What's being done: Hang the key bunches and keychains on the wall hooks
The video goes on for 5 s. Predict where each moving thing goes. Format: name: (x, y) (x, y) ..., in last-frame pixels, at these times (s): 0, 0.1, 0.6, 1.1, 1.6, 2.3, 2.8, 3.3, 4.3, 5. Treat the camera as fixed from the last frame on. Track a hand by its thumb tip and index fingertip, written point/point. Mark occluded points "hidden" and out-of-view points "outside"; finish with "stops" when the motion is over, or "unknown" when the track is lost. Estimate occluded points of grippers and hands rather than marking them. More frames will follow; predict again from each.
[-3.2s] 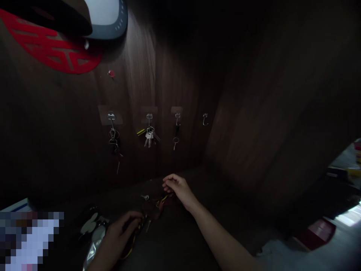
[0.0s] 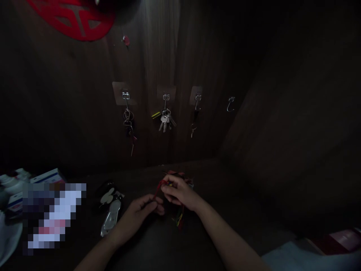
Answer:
multicolored braided cord keychain: (168, 197) (172, 199) (177, 204) (178, 206) (180, 191) (203, 141) (209, 118) (201, 128) (195, 126) (195, 126)
brown leather strap keychain: (176, 173) (176, 173) (176, 173) (176, 173) (176, 173) (176, 173) (176, 173) (176, 173) (176, 176) (158, 192)
blue key with yellow loop: hidden hidden hidden hidden (174, 186) (174, 186) (174, 186) (174, 186) (174, 186) (171, 210)
left hand: (158, 202)/(164, 204) (154, 198)/(162, 199) (152, 205)/(155, 187) (149, 196)/(160, 198) (147, 191)/(159, 195) (155, 201)/(160, 202) unknown
right hand: (162, 187)/(163, 189) (163, 183)/(165, 183) (163, 183)/(164, 178) (163, 184)/(163, 179) (172, 176)/(171, 174) (198, 128)/(197, 124) (205, 99)/(204, 97) (200, 115)/(200, 115) (181, 175)/(179, 175) (165, 195)/(158, 182)

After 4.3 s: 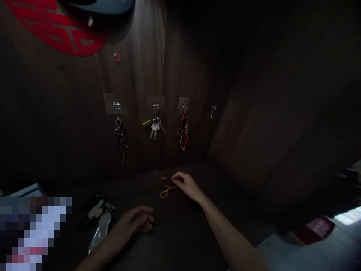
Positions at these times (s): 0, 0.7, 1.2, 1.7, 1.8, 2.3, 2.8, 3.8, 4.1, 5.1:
brown leather strap keychain: (168, 181) (150, 199) (140, 206) (140, 207) (139, 209) (143, 207) (152, 203) (155, 188) (153, 192) (167, 179)
blue key with yellow loop: (166, 193) (164, 217) (164, 209) hidden hidden hidden hidden (167, 199) stops
left hand: (150, 212)/(154, 212) (145, 214)/(151, 212) (136, 197)/(137, 197) (133, 199)/(135, 193) (132, 200)/(135, 193) (135, 199)/(136, 191) (154, 213)/(154, 227) (142, 199)/(145, 197) (149, 207)/(148, 202) (149, 205)/(149, 211)
right hand: (172, 180)/(170, 180) (157, 202)/(150, 188) (162, 199)/(155, 190) (155, 200)/(147, 198) (148, 210)/(140, 205) (147, 211)/(143, 208) (159, 193)/(158, 192) (168, 180)/(164, 175) (163, 184)/(162, 178) (180, 166)/(181, 164)

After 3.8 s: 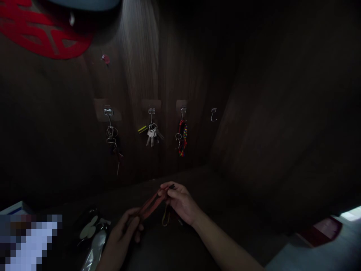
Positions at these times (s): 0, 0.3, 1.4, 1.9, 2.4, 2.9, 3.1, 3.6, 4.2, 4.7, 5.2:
brown leather strap keychain: (153, 203) (151, 208) (166, 193) (193, 165) (186, 131) (185, 130) (181, 132) (183, 135) stops
key with red loop: hidden hidden (178, 211) (178, 211) (178, 211) (178, 211) (178, 211) (178, 211) (178, 211) (162, 224) (158, 221)
blue key with yellow loop: (166, 216) (166, 216) (166, 216) (166, 216) (166, 216) (166, 216) (166, 216) (166, 216) (166, 216) (152, 227) (149, 229)
left hand: (139, 217)/(142, 213) (147, 226)/(146, 219) (147, 223)/(148, 229) (147, 224)/(149, 229) (146, 224)/(150, 229) (146, 225)/(149, 230) (147, 225)/(150, 230) (147, 227)/(151, 230) (146, 231)/(151, 232) (146, 233)/(151, 233) (146, 235)/(149, 228)
right hand: (167, 193)/(162, 187) (161, 199)/(160, 191) (181, 177)/(181, 174) (195, 159)/(194, 157) (189, 123)/(186, 118) (193, 122)/(186, 115) (189, 128)/(183, 123) (184, 159)/(182, 154) (180, 201)/(172, 200) (162, 221)/(159, 216) (159, 218)/(158, 219)

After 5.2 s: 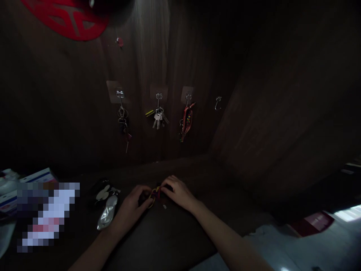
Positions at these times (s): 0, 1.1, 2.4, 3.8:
key with red loop: (160, 192) (153, 192) (161, 188) (159, 183)
blue key with yellow loop: (153, 195) (152, 195) (150, 198) (150, 201)
left hand: (151, 199)/(153, 194) (147, 188)/(150, 192) (151, 187)/(154, 184) (150, 185)/(155, 184)
right hand: (162, 189)/(161, 190) (158, 196)/(157, 198) (167, 185)/(166, 180) (166, 180)/(166, 176)

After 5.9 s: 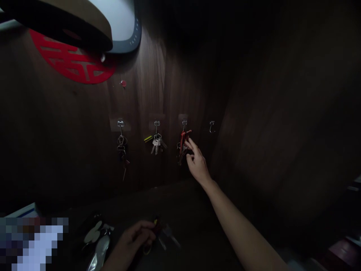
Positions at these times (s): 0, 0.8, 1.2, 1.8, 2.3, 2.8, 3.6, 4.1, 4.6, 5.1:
blue key with yellow loop: (152, 235) (152, 236) (149, 231) (151, 223) (154, 207) (145, 218) (137, 225) (139, 225) (144, 222) (144, 218)
left hand: (152, 227)/(157, 231) (150, 235)/(155, 231) (145, 245)/(152, 226) (143, 243)/(150, 246) (145, 242)/(152, 238) (141, 226)/(145, 212) (140, 220)/(138, 230) (143, 221)/(140, 231) (134, 212)/(138, 220) (141, 222)/(144, 204)
right hand: (189, 156)/(189, 138) (178, 199)/(171, 184) (165, 216)/(156, 204) (155, 223)/(154, 219) (163, 205)/(166, 203) (154, 216)/(158, 214) (151, 222)/(151, 221) (146, 240)/(147, 225) (152, 217)/(152, 221) (152, 223)/(151, 219)

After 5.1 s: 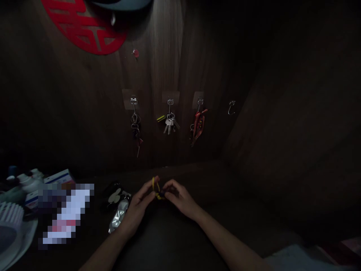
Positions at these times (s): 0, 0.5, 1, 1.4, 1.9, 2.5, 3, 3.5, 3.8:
blue key with yellow loop: (157, 189) (160, 197) (173, 191) (193, 165) (205, 122) (200, 126) stops
left hand: (155, 191)/(157, 178) (159, 196)/(164, 182) (163, 200)/(167, 190) (166, 205)/(170, 203) (168, 205)/(171, 206) (167, 204)/(171, 206) (167, 206)/(170, 206) (165, 211)/(169, 214) (159, 202)/(162, 209)
right hand: (164, 194)/(164, 191) (163, 195)/(161, 193) (174, 186)/(175, 189) (194, 160)/(194, 163) (207, 116)/(207, 119) (202, 124)/(202, 126) (199, 144)/(198, 144) (180, 175)/(179, 175) (174, 188)/(171, 187)

